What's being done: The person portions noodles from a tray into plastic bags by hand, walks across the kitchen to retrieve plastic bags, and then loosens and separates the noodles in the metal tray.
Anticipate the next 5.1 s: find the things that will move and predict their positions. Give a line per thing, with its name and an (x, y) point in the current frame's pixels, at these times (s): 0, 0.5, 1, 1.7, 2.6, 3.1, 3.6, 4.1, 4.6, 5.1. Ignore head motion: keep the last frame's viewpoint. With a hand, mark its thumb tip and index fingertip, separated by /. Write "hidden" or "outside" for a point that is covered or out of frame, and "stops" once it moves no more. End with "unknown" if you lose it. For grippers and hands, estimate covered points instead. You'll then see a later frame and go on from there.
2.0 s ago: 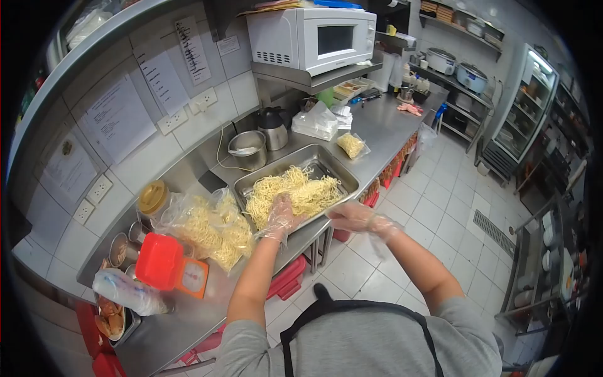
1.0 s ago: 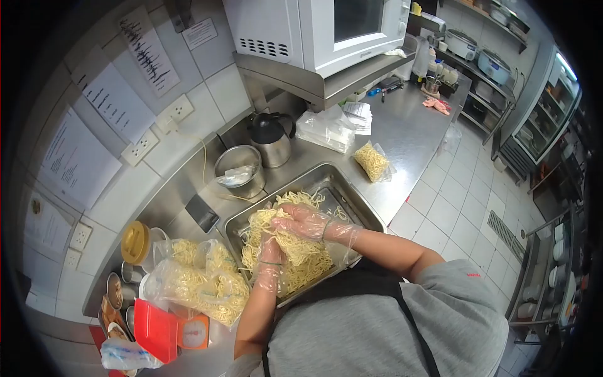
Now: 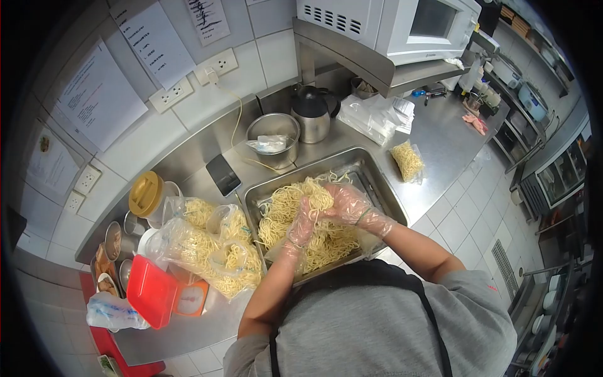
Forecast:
pile of loose yellow noodles: (308, 222) (314, 221) (317, 222) (314, 221) (318, 225) (315, 222) (315, 222) (321, 221) (318, 218) (322, 221)
left hand: (314, 207)/(310, 190) (315, 208)/(309, 181) (306, 202)/(304, 188) (329, 213)/(316, 202) (306, 201)/(305, 192) (317, 203)/(308, 183) (314, 206)/(309, 189) (306, 207)/(298, 198) (317, 253)/(300, 211) (293, 200)/(295, 177)
right hand: (314, 214)/(322, 192) (331, 200)/(327, 185) (336, 202)/(327, 189) (337, 196)/(329, 184) (328, 201)/(331, 187) (323, 210)/(319, 189) (318, 206)/(314, 194) (340, 174)/(338, 172) (325, 242)/(302, 211) (337, 184)/(326, 168)

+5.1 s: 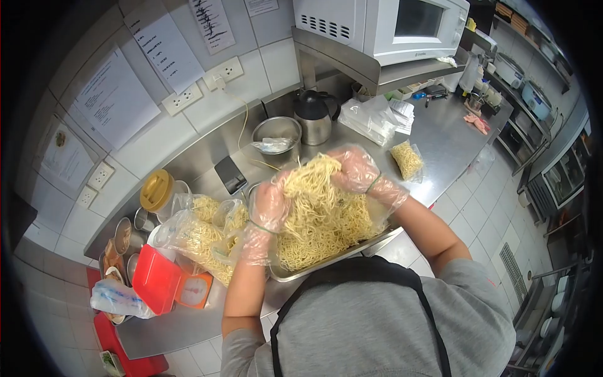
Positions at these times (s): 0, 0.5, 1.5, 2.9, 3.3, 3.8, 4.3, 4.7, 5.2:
pile of loose yellow noodles: (318, 211) (327, 199) (325, 206) (322, 215) (318, 215) (317, 214) (317, 221) stops
left hand: (291, 191)/(293, 169) (287, 190)/(287, 171) (302, 171)/(296, 162) (321, 187)/(311, 173) (335, 211)/(324, 179) (293, 194)/(292, 183) (303, 213)/(290, 187) (325, 192)/(315, 174) (303, 177)/(305, 179)
right hand: (331, 176)/(322, 162) (361, 149)/(349, 134) (350, 176)/(351, 160) (325, 203)/(315, 167) (317, 177)/(314, 175) (330, 179)/(329, 177) (329, 213)/(319, 194) (329, 177)/(324, 168) (317, 199)/(312, 175)

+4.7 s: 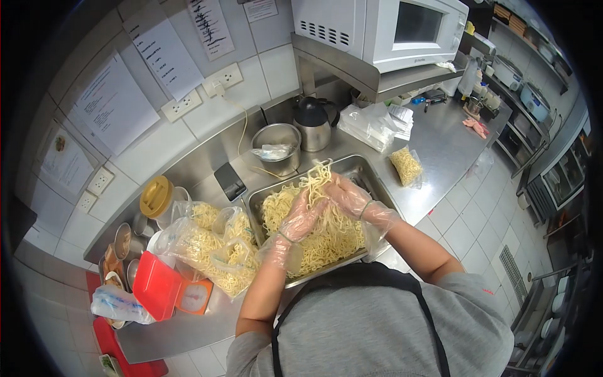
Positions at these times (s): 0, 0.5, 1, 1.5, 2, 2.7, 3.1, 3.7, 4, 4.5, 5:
left hand: (324, 201)/(314, 182) (302, 185)/(305, 187) (306, 204)/(303, 174) (289, 215)/(291, 194) (308, 198)/(310, 187) (319, 202)/(311, 182) (307, 196)/(304, 191) (312, 204)/(305, 188) (301, 202)/(301, 188) (311, 197)/(306, 183) (312, 199)/(309, 187)
right hand: (328, 185)/(323, 176) (316, 208)/(312, 184) (319, 196)/(312, 181) (342, 202)/(334, 173) (329, 179)/(329, 183) (327, 199)/(321, 182) (317, 203)/(312, 198) (325, 205)/(312, 187) (328, 185)/(324, 178) (314, 195)/(315, 192) (321, 193)/(322, 188)

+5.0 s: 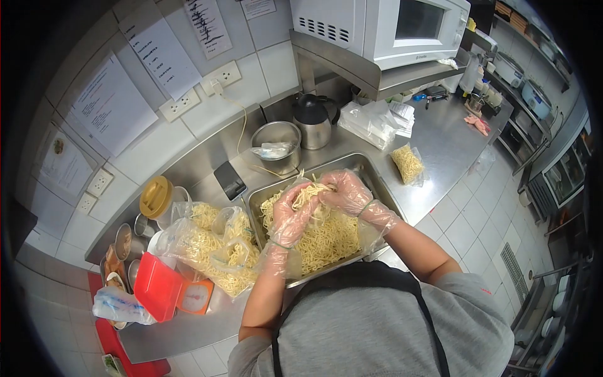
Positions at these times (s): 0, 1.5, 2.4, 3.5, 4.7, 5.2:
pile of loose yellow noodles: (316, 226) (324, 218) (323, 226) (315, 218) (319, 226) (322, 222)
left hand: (312, 198)/(309, 186) (305, 234)/(295, 211) (294, 217)/(288, 205) (305, 190)/(299, 162) (312, 204)/(303, 186) (300, 195)/(296, 175)
right hand: (321, 193)/(322, 188) (346, 167)/(346, 163) (348, 209)/(331, 177) (314, 189)/(307, 163) (317, 191)/(312, 183) (337, 181)/(331, 166)

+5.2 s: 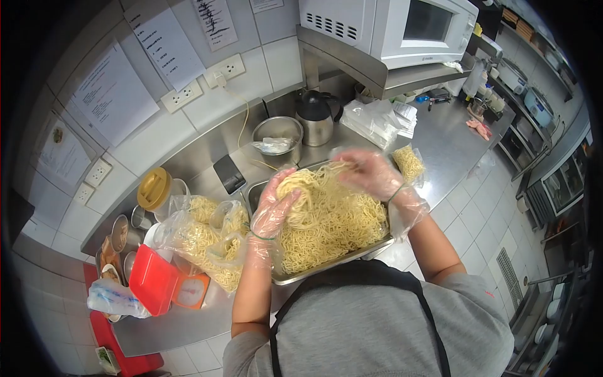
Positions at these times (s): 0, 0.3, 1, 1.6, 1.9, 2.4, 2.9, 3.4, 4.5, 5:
left hand: (302, 190)/(298, 171) (308, 199)/(304, 179) (300, 232)/(302, 220) (313, 204)/(309, 189) (305, 204)/(295, 196) (315, 212)/(311, 209) (317, 212)/(317, 214) (295, 210)/(296, 210) (294, 217)/(284, 206) (299, 200)/(293, 180)
right hand: (340, 178)/(333, 163) (322, 189)/(321, 175) (311, 231)/(302, 218) (318, 213)/(317, 213) (319, 210)/(322, 214) (315, 216)/(323, 213) (321, 207)/(320, 203) (347, 178)/(346, 175) (327, 226)/(319, 198) (326, 164)/(319, 157)

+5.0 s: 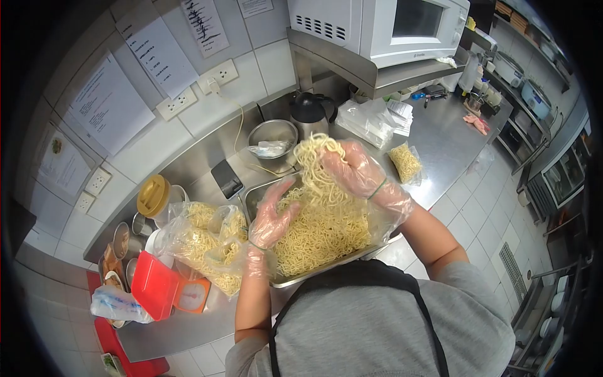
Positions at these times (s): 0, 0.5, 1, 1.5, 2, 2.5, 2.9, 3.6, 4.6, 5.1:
pile of loose yellow noodles: (320, 212) (324, 214) (321, 225) (319, 218) (316, 192) (311, 198) (304, 209) (319, 224) (322, 217) (323, 221)
left hand: (293, 203)/(287, 183) (303, 209)/(300, 195) (294, 216)/(284, 187) (304, 191)/(301, 182) (289, 142)/(285, 119) (275, 141)/(282, 127) (273, 137)/(278, 129) (297, 236)/(304, 206) (274, 214)/(274, 197) (310, 240)/(305, 203)
right hand: (317, 167)/(310, 160) (328, 172)/(321, 158) (335, 208)/(326, 179) (328, 187)/(320, 172) (334, 138)/(339, 132) (335, 169)/(329, 154) (352, 222)/(350, 211) (351, 205)/(331, 177) (348, 179)/(337, 162) (343, 197)/(325, 178)

